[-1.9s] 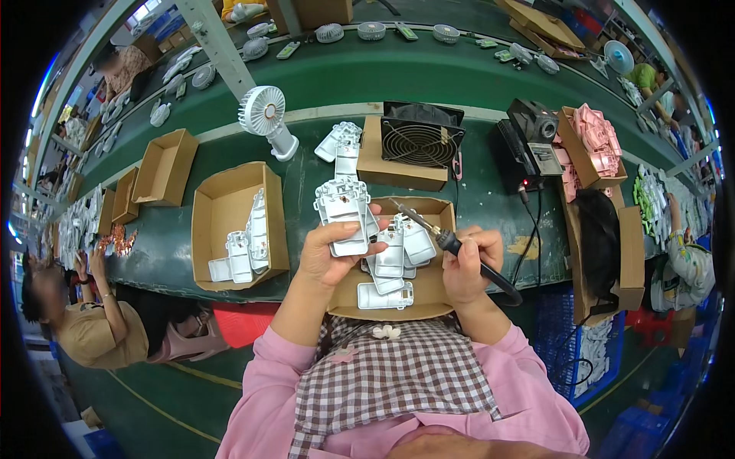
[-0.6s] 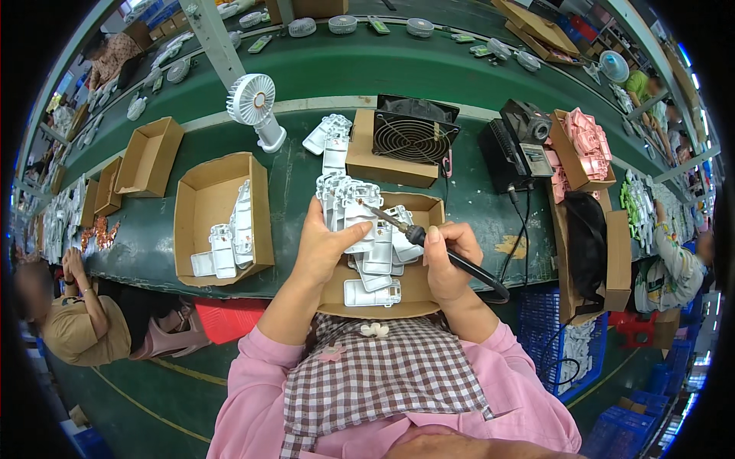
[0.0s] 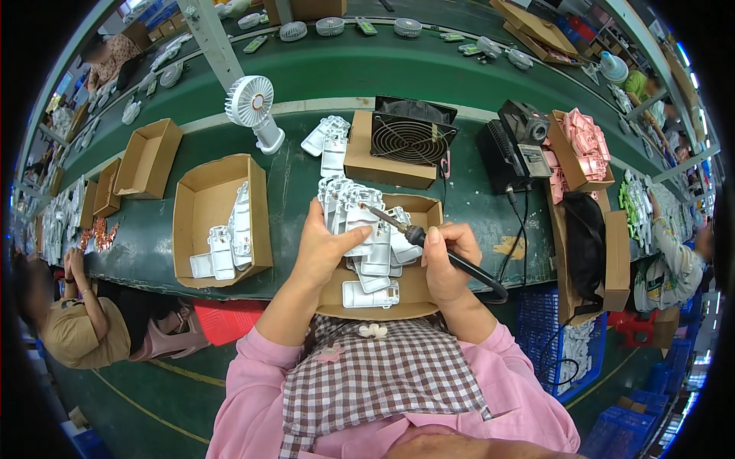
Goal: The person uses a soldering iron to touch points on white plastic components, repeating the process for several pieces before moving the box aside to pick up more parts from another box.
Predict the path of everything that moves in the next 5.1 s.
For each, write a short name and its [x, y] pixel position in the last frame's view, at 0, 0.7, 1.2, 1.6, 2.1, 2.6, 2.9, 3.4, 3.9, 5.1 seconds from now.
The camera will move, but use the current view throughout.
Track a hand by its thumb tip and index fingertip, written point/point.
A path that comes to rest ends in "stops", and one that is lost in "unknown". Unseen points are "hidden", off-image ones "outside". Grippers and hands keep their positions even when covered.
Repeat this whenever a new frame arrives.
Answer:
left hand: [368, 228]/[347, 196] [371, 229]/[348, 198] [371, 232]/[354, 195] [361, 218]/[349, 192] [354, 218]/[342, 200] [353, 218]/[341, 198] [352, 218]/[342, 198] [355, 220]/[345, 200] [357, 221]/[346, 200] [353, 216]/[345, 197]
right hand: [428, 232]/[433, 240] [427, 232]/[432, 239] [451, 242]/[454, 243] [443, 244]/[447, 244] [431, 237]/[435, 245] [428, 237]/[433, 246] [426, 237]/[432, 244] [429, 236]/[435, 244] [428, 234]/[433, 243] [421, 238]/[429, 244]

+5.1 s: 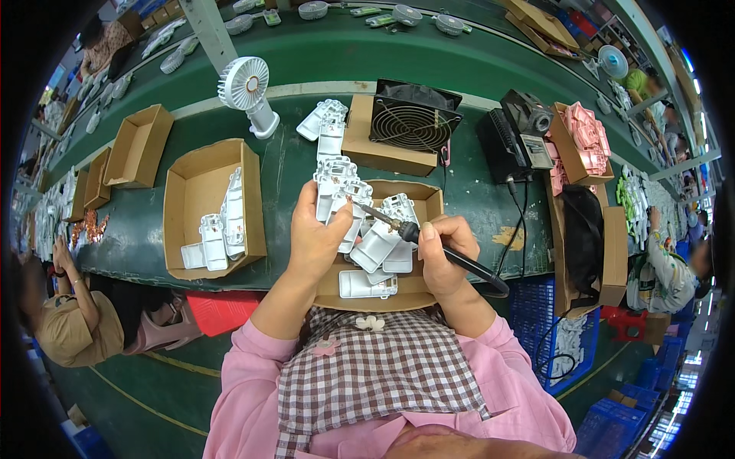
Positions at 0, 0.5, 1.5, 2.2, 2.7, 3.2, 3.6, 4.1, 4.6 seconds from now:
black soldering iron: [421, 236] [420, 237] [422, 234] [439, 233] [428, 234] [421, 232] [420, 231] [423, 230] [427, 230]
stack of white plastic shells: [339, 195] [339, 194] [345, 195] [321, 187] [347, 199] [350, 199] stops
left hand: [351, 205]/[342, 185] [351, 204]/[342, 185] [355, 208]/[347, 187] [330, 191]/[329, 179] [349, 202]/[354, 193] [350, 202]/[354, 195] [350, 203]/[354, 196] [353, 206]/[356, 198] [354, 208]/[358, 197]
right hand: [421, 229]/[430, 235] [422, 227]/[429, 235] [422, 224]/[429, 231] [447, 227]/[450, 230] [437, 226]/[440, 231] [421, 223]/[428, 229] [421, 222]/[428, 229] [427, 220]/[432, 227] unknown

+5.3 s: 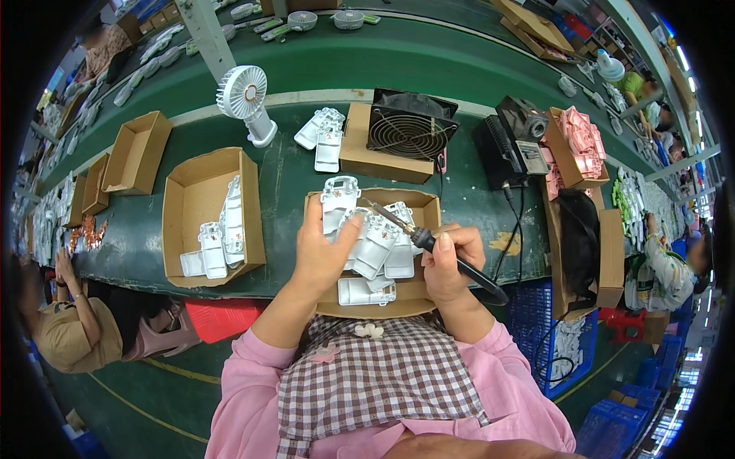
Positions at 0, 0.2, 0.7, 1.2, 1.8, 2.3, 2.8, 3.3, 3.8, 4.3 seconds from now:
stack of white plastic shells: [340, 207] [349, 214] [347, 216] [348, 216] [349, 216] [354, 217] [339, 236] stops
stack of white plastic shells: [210, 251] [210, 251] [210, 251] [210, 251] [210, 251] [210, 251] [210, 251] [214, 249] [206, 260] [213, 218]
left hand: [349, 216]/[346, 201] [349, 213]/[352, 211] [348, 211]/[355, 209] [348, 212]/[356, 213] [350, 214]/[358, 214] [354, 215]/[361, 217] [344, 239]/[334, 221] [219, 250]/[203, 231] [198, 271]/[200, 252] [221, 219]/[221, 208]
right hand: [441, 238]/[443, 241] [437, 241]/[439, 242] [422, 234]/[428, 241] [417, 233]/[424, 239] [422, 231]/[429, 238] [420, 230]/[427, 237] [449, 227]/[449, 235] [439, 225]/[442, 235] stops

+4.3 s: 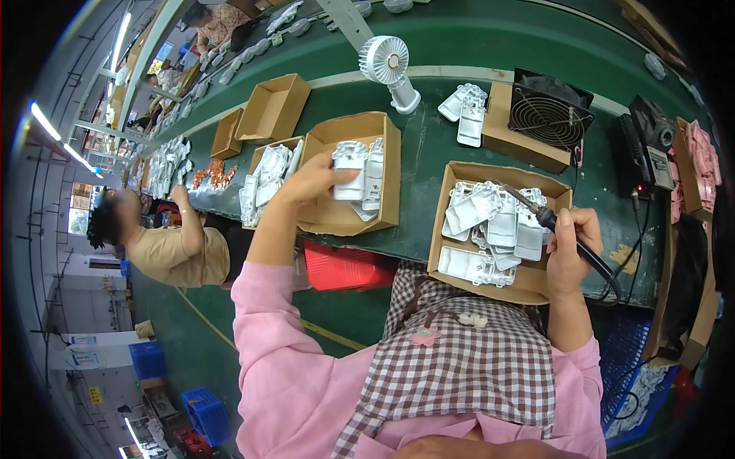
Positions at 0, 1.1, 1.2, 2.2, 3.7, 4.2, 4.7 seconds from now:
stack of white plastic shells: [349, 172] [364, 170] [364, 171] [346, 156] [488, 182] [477, 186] [480, 189]
left hand: [357, 174]/[358, 165] [359, 171]/[353, 151] [359, 172]/[353, 151] [347, 155]/[352, 141] [502, 200]/[490, 177] [492, 198]/[485, 178] [495, 197]/[488, 182]

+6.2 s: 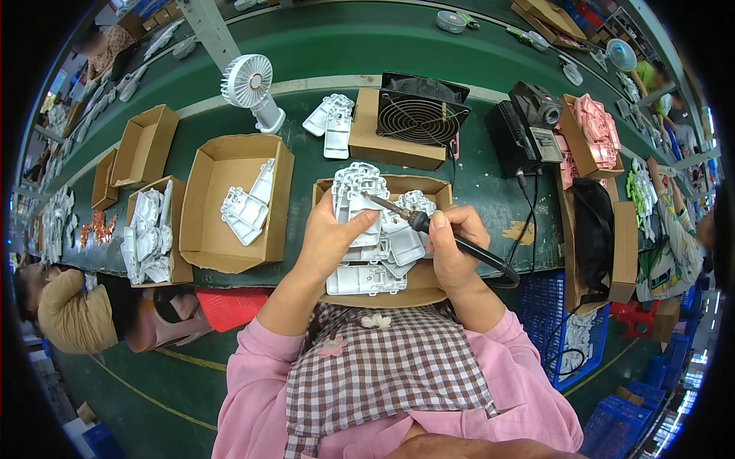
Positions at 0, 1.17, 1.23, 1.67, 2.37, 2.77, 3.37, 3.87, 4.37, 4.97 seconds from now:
left hand: [374, 212]/[366, 192] [354, 200]/[355, 191] [354, 200]/[355, 190] [354, 204]/[354, 191] [360, 207]/[359, 192] [356, 203]/[361, 188] [355, 201]/[356, 194] [356, 201]/[355, 196] [358, 203]/[357, 197] [355, 203]/[350, 195]
right hand: [435, 216]/[439, 224] [431, 220]/[435, 228] [431, 220]/[435, 227] [434, 218]/[438, 226] [433, 218]/[436, 226] [449, 225]/[450, 228] [432, 218]/[436, 227] [434, 218]/[437, 226] [433, 218]/[436, 226] [446, 219]/[447, 225]

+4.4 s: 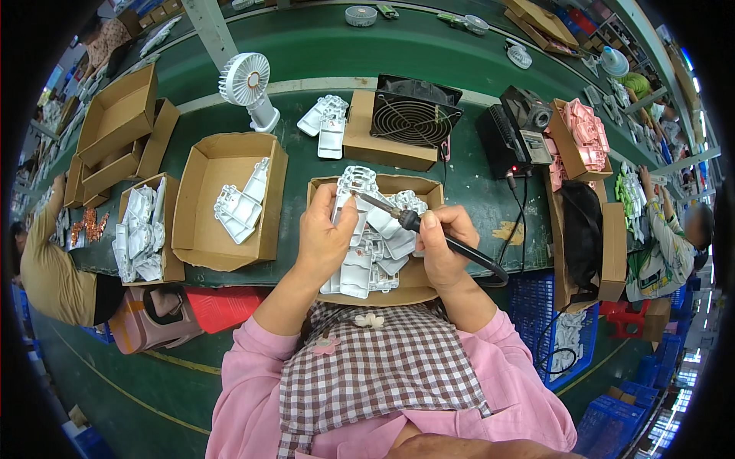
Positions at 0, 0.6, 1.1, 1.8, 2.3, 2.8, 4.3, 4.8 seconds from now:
black soldering iron: [421, 226] [431, 227] [434, 231] [420, 227] [424, 226] [422, 226] [523, 232] [510, 234]
shallow cardboard box of white parts: [376, 241] [376, 241] [376, 241] [376, 241] [376, 241] [376, 241] [389, 19] [352, 35]
stack of white plastic shells: [353, 199] [348, 195] [328, 193] [348, 201] [350, 202] [352, 203] hidden hidden
left hand: [352, 202]/[350, 196] [349, 202]/[344, 195] [334, 196]/[331, 187] [349, 200]/[354, 199] [350, 203]/[355, 201] [353, 205]/[358, 202] [274, 34]/[273, 54] [328, 42]/[334, 47]
right hand: [426, 216]/[429, 225] [439, 217]/[439, 224] [443, 224]/[442, 226] [425, 218]/[428, 224] [430, 217]/[432, 224] [427, 215]/[430, 222] [534, 232]/[530, 239] [517, 234]/[515, 237]

